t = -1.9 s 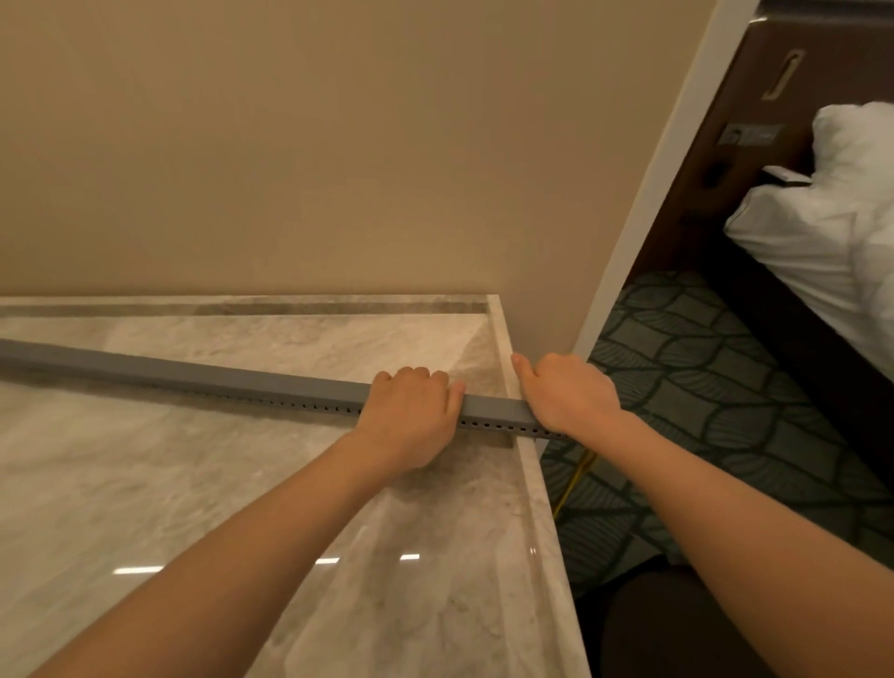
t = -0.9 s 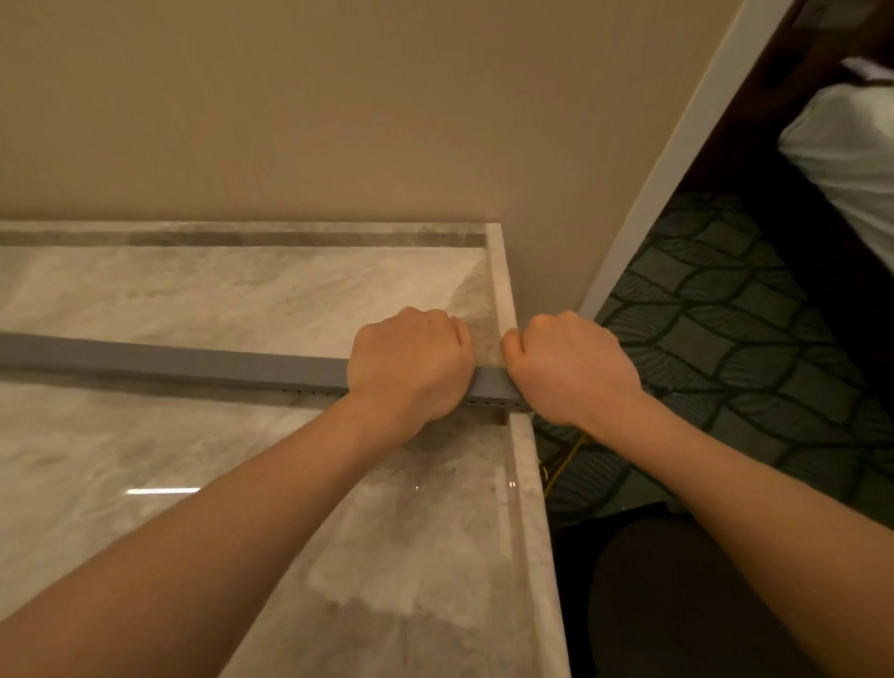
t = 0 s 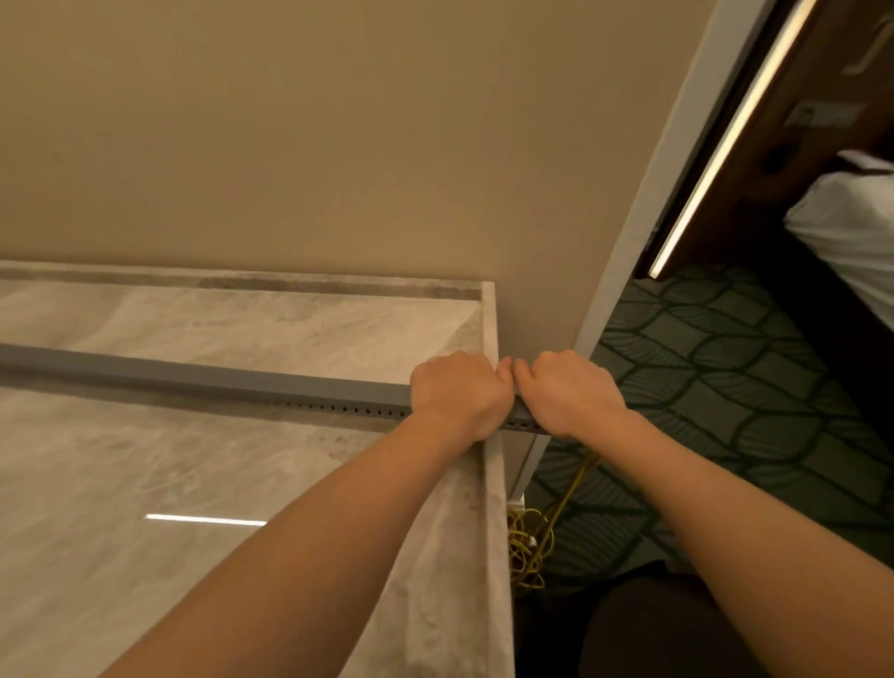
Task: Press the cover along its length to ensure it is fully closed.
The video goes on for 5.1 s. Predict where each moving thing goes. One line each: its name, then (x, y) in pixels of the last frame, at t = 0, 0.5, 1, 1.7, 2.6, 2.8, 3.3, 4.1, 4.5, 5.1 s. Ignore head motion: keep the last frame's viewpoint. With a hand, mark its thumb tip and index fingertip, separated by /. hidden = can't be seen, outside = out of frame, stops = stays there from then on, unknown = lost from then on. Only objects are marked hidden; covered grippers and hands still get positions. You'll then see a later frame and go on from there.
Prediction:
long gray slotted cable duct with cover: (279, 391) (292, 407) (284, 384) (301, 362) (305, 325) (298, 325) (239, 313) (143, 282) (143, 282) (125, 303)
left hand: (509, 351)/(478, 384) (513, 357)/(483, 396) (511, 374)/(478, 397) (274, 373)/(317, 329) (219, 283)/(235, 275) (229, 281)/(241, 271) (111, 353)/(111, 296) outside outside outside
right hand: (510, 371)/(515, 365) (516, 359)/(528, 387) (515, 360)/(527, 369) (379, 404)/(356, 365) (340, 269)/(329, 263) (342, 262)/(332, 263) (238, 321)/(212, 278) outside outside outside

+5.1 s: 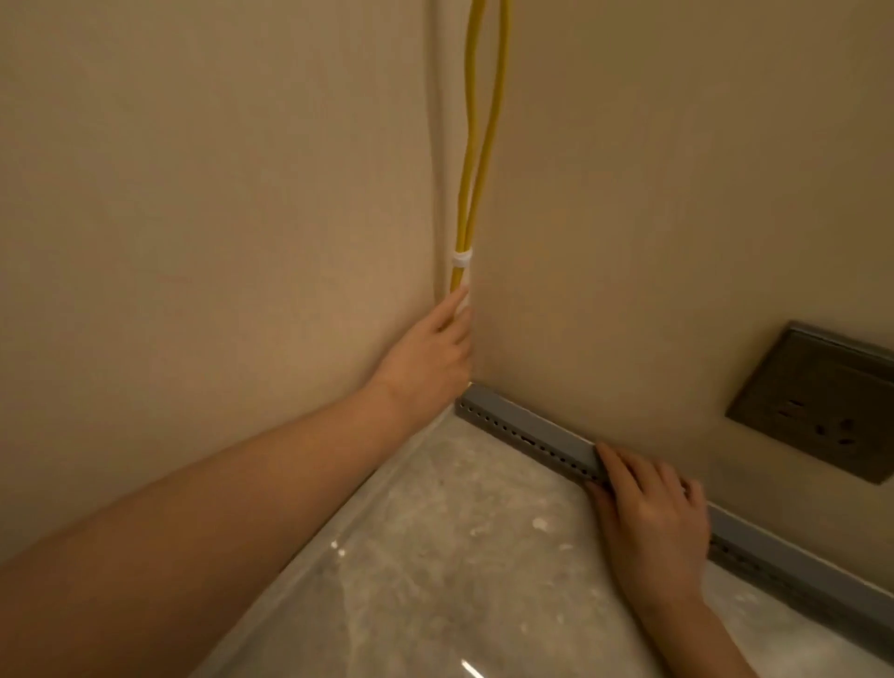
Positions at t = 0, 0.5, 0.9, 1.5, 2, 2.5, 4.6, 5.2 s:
long gray slotted cable duct with cover: (712, 531) (726, 526) (720, 509) (739, 519) (757, 518) (854, 568) (839, 557) (821, 547)
left hand: (455, 362)/(467, 335) (474, 358)/(473, 361) (475, 400)/(483, 397) (569, 413)/(568, 446) (567, 421)/(581, 439) (569, 428)/(570, 431) (664, 470)/(654, 476) (718, 477)/(740, 534)
right hand: (599, 476)/(610, 448) (616, 465)/(614, 427) (604, 457)/(603, 420) (593, 444)/(602, 423) (603, 471)/(599, 451) (750, 502)/(713, 535) outside outside

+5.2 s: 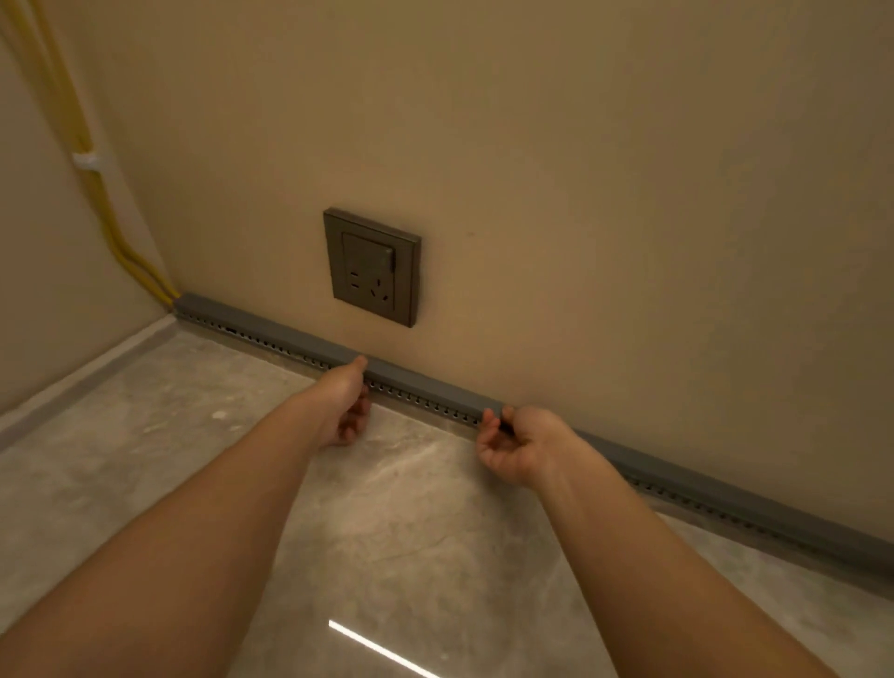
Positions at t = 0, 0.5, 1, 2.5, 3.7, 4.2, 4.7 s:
long gray slotted cable duct with cover: (503, 417) (516, 425) (513, 427) (606, 455) (609, 462) (623, 467) (662, 480)
left hand: (366, 356)/(367, 392) (475, 396)/(491, 427) (475, 394)/(488, 425) (599, 451)/(634, 488) unknown
right hand: (494, 412)/(486, 417) (491, 411)/(487, 411) (494, 406)/(480, 414) (603, 458)/(606, 472) (803, 522)/(803, 545) (789, 521)/(791, 536) (787, 517)/(744, 524)

